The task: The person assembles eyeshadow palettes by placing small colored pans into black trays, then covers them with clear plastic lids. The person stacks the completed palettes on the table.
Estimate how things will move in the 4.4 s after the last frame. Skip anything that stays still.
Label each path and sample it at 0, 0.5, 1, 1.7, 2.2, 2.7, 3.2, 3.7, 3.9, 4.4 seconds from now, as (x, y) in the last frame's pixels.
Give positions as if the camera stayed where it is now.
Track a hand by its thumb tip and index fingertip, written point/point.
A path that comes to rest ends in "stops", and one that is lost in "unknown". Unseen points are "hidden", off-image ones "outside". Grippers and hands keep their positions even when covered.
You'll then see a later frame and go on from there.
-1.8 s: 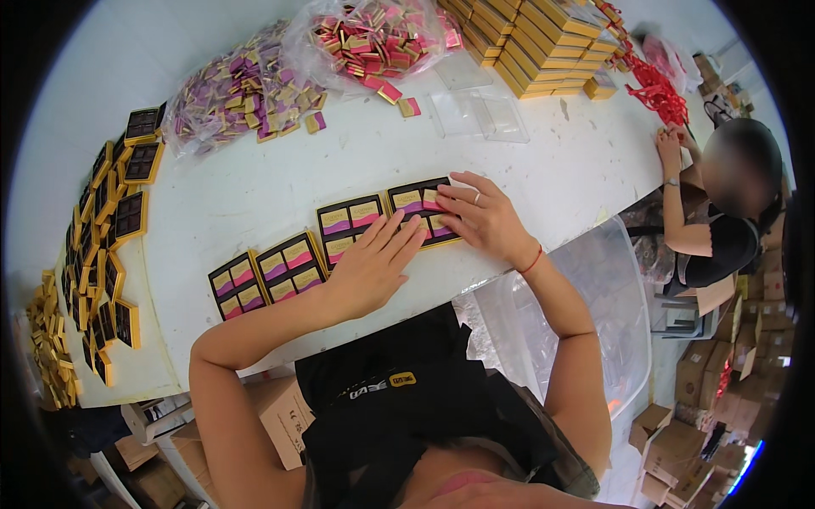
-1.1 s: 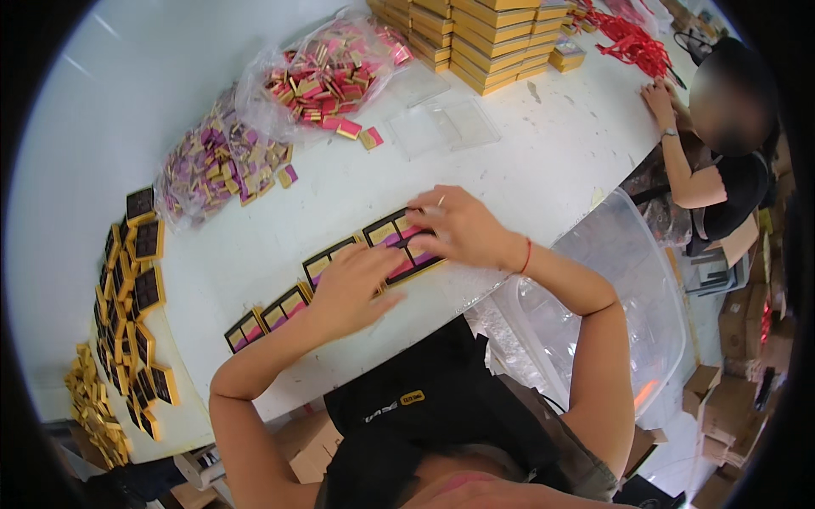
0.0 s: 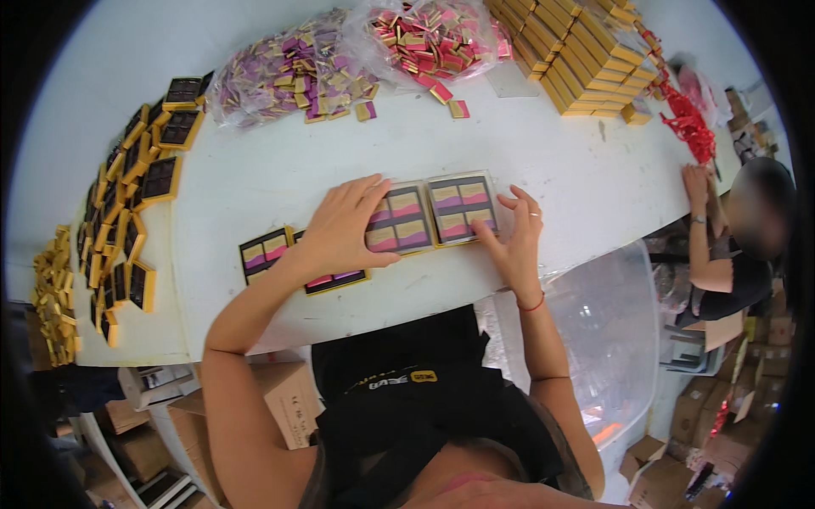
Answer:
gold-edged black tray: (266, 256) (266, 256) (266, 256) (266, 256) (266, 256) (266, 256) (268, 274) (271, 285) (260, 290) (263, 310)
gold-edged black tray: (331, 270) (331, 270) (331, 270) (331, 270) (331, 270) (331, 270) (328, 260) (323, 230) (270, 255) (260, 286)
clear plastic lid: (513, 80) (513, 80) (513, 80) (523, 94) (255, 260) (261, 262) (263, 274) (266, 288) (254, 293) (254, 311)
clear plastic lid: hidden hidden hidden hidden hidden (337, 248) (329, 259) (327, 227) (274, 252) (261, 285)
left hand: (388, 256)/(386, 181) (387, 265)/(395, 198) (408, 275)/(432, 224) (505, 112)/(504, 103) (216, 246)/(221, 223) (282, 279)/(271, 223) (280, 296)/(266, 227) (288, 311)/(269, 240) (273, 289)/(228, 248) (256, 308)/(240, 284)
right hand: (484, 224)/(505, 191) (454, 253)/(433, 192) (465, 272)/(454, 199) (571, 315)/(592, 310) (642, 301)/(654, 293) (358, 258)/(376, 243) (355, 295)/(306, 236) (355, 263)/(308, 193) (312, 284)/(248, 218) (296, 308)/(237, 263)

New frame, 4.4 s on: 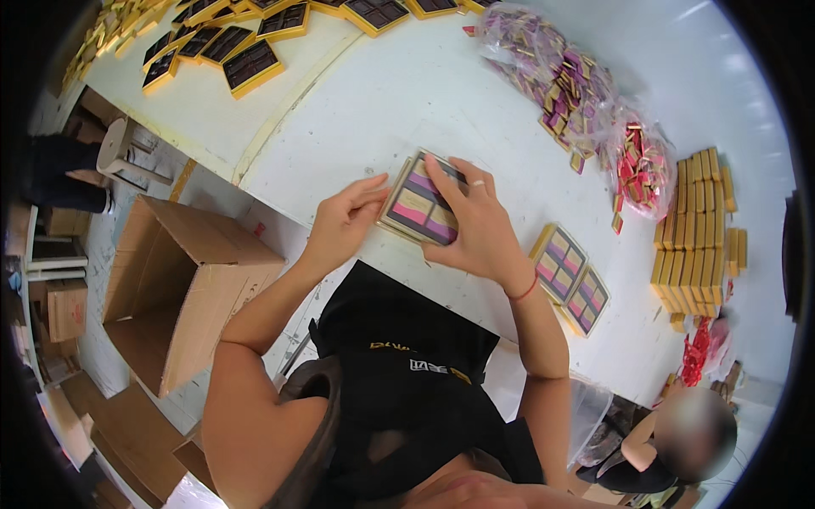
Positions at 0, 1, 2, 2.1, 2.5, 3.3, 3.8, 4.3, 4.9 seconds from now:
gold-edged black tray: (392, 216) (483, 213) (554, 253) (564, 249) (626, 350) hidden hidden hidden hidden
gold-edged black tray: (427, 200) (490, 187) (551, 218) (555, 219) (635, 335) (712, 311) hidden hidden hidden
gold-edged black tray: (558, 262) (538, 255) (547, 262) (548, 267) (609, 356) hidden hidden hidden hidden
gold-edged black tray: (586, 300) (559, 253) (575, 254) (574, 256) (619, 357) hidden hidden hidden hidden
clear plastic lid: (586, 300) (557, 251) (575, 252) (577, 251) hidden hidden hidden hidden hidden
clear plastic lid: (427, 200) (492, 187) (552, 219) (556, 220) (635, 335) (712, 312) hidden hidden hidden
gold-edged black tray: hidden hidden hidden hidden hidden hidden hidden (376, 12) (473, 170)
left hand: (379, 206)/(379, 170) (480, 190)/(475, 155) (525, 169)/(546, 186) (545, 180)/(560, 198) (643, 308)/(636, 316) (695, 348)/(690, 345) (515, 234)/(517, 220) (358, 41)/(336, 3) (343, 97)/(325, 51)
right hand: (431, 246)/(430, 161) (525, 285)/(570, 226) (555, 269)/(607, 216) (558, 271)/(594, 236) (630, 360)/(635, 350) (716, 320)/(711, 316) (699, 324)/(701, 322) (662, 291)/(669, 284) (474, 207)/(485, 151)

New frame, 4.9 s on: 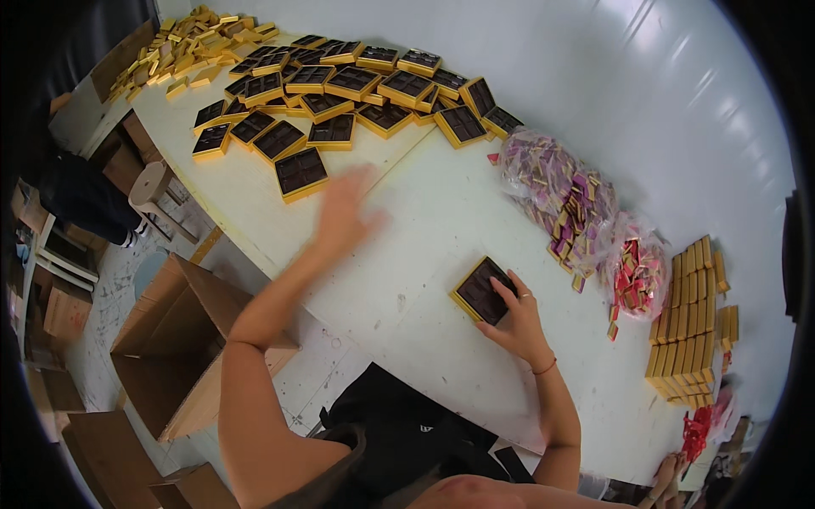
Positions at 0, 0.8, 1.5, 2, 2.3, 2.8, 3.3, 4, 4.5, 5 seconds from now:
gold-edged black tray: (484, 291) (547, 362) (549, 360) (558, 364) (559, 363) (559, 361) (558, 361) (582, 386) stops
gold-edged black tray: hidden (527, 336) (527, 336) (527, 336) (527, 336) (527, 336) (527, 336) (551, 365) stops
gold-edged black tray: (460, 125) (460, 125) (477, 302) (476, 313) (476, 313) (476, 313) (476, 313) (510, 341) (519, 346) (519, 346)
gold-edged black tray: hidden hidden hidden (404, 85) (438, 182) (395, 288) (401, 284) (471, 321) (465, 321) (465, 321)
purple and gold square: hidden hidden hidden hidden hidden hidden hidden hidden (545, 241) (536, 261)
left hand: (379, 222)/(367, 176) (479, 183)/(494, 149) (464, 337)/(474, 325) (391, 103)/(393, 87) (402, 179)/(414, 177) (388, 311)/(397, 249) (381, 294)/(401, 245) (451, 348)/(482, 299) (544, 253)/(550, 237) (529, 274)/(541, 257)
right hand: (483, 328)/(496, 280) (531, 380)/(574, 332) (525, 385)/(559, 337) (531, 385)/(564, 339) (531, 385)/(564, 339) (527, 383)/(564, 334) (527, 381)/(559, 334) (531, 402)/(570, 356) (564, 279)/(574, 270) (557, 288)/(560, 280)

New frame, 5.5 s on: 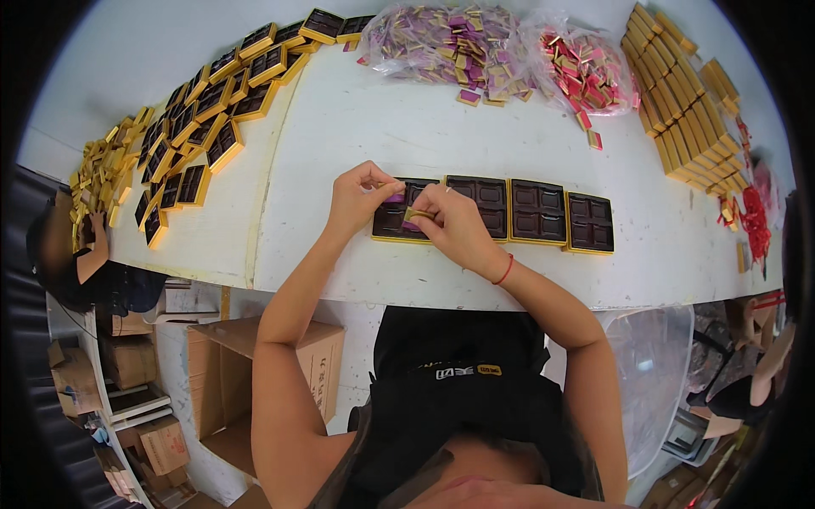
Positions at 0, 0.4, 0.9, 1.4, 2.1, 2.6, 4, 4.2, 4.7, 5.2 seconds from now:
purple and gold square: (469, 97) (469, 97) (469, 97) (462, 109) (451, 174) (460, 192) (461, 199) stops
purple and gold square: hidden hidden hidden (491, 88) (501, 162) (493, 218) (494, 227) stops
purple and gold square: hidden hidden hidden hidden hidden hidden (447, 107) (443, 112) (502, 177) (522, 199)
purple and gold square: hidden hidden hidden hidden hidden hidden hidden (476, 78) (553, 216) (550, 228)
left hand: (398, 188)/(390, 185) (398, 212)/(396, 195) (432, 136)/(431, 120) (464, 114)/(461, 104) (444, 172)/(452, 166) (449, 190)/(464, 179) (454, 97)/(452, 91) (448, 97)/(448, 91) (499, 165)/(504, 157) (507, 196)/(510, 187)
right hand: (417, 221)/(419, 213) (428, 248)/(421, 228) (487, 128)/(478, 114) (488, 104)/(486, 99) (506, 161)/(491, 147) (495, 220)/(487, 206) (486, 82)/(487, 77) (480, 85)/(479, 87) (562, 215)/(555, 215) (560, 231)/(554, 217)

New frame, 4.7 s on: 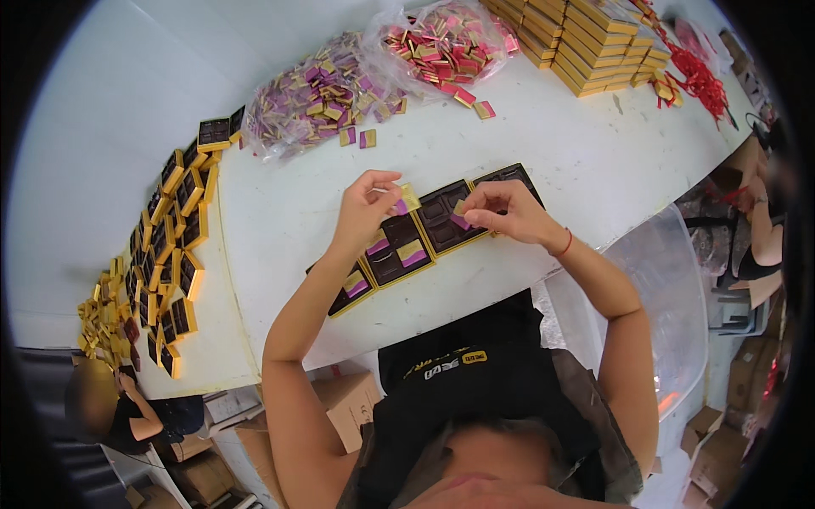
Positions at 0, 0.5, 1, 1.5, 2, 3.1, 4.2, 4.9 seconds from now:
purple and gold square: (404, 201) (433, 208) (439, 212) (431, 212) stops
purple and gold square: (462, 214) (470, 221) stops
purple and gold square: (348, 136) (348, 136) (348, 136) (343, 137) (370, 154) (498, 192) stops
purple and gold square: (368, 139) (368, 139) (368, 139) (367, 142) (527, 173) (524, 207) stops
left hand: (396, 192)/(398, 181) (419, 213)/(417, 203) (434, 226)/(432, 208) (349, 146)/(340, 126) (369, 165)/(363, 144) (490, 218)/(492, 195) (469, 88)/(468, 79) (370, 117)/(369, 119)
right hand: (467, 210)/(463, 212) (481, 219)/(466, 211) (479, 252)/(467, 220) (368, 149)/(369, 132) (525, 174)/(510, 159) (523, 222)/(522, 206) (459, 109)/(456, 98) (488, 79)/(488, 80)

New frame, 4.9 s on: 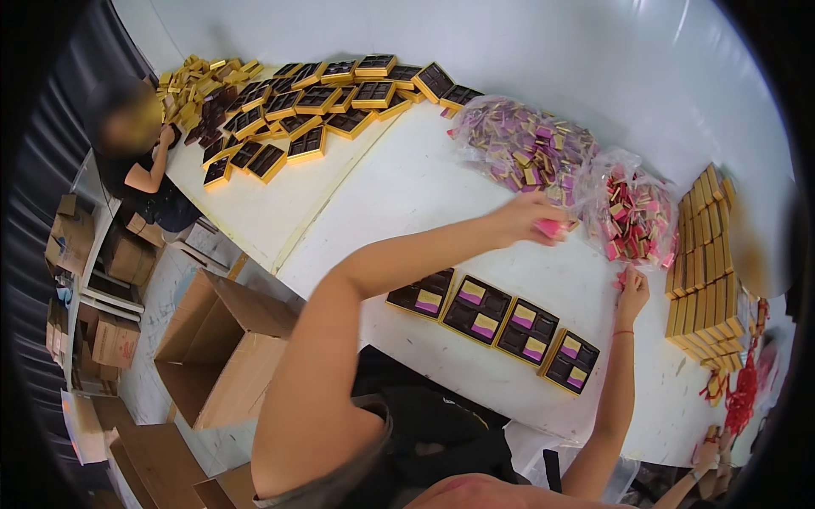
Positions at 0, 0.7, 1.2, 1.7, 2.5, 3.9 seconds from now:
handful of pink and gold squares: (550, 229) (401, 266) (384, 241) (379, 238) (379, 238) hidden
pink and gold square: (621, 280) (417, 239) (423, 246) (399, 273) (402, 287) (405, 291)
pink and gold square: hidden (442, 246) (447, 253) (435, 265) (436, 277) (437, 279)
pink and gold square: hidden hidden hidden hidden (368, 250) (403, 266)
pink and gold square: hidden hidden hidden (385, 239) (385, 239) (475, 269)
left hand: (558, 217)/(554, 216) (415, 243)/(417, 244) (395, 238)/(396, 219) (402, 278)/(408, 269) (404, 308)/(407, 285) (392, 257)/(402, 240)
right hand: (631, 265)/(630, 265) (424, 252)/(422, 243) (430, 263)/(432, 257) (439, 268)/(427, 257) (448, 282)/(450, 274) (480, 266)/(472, 253)

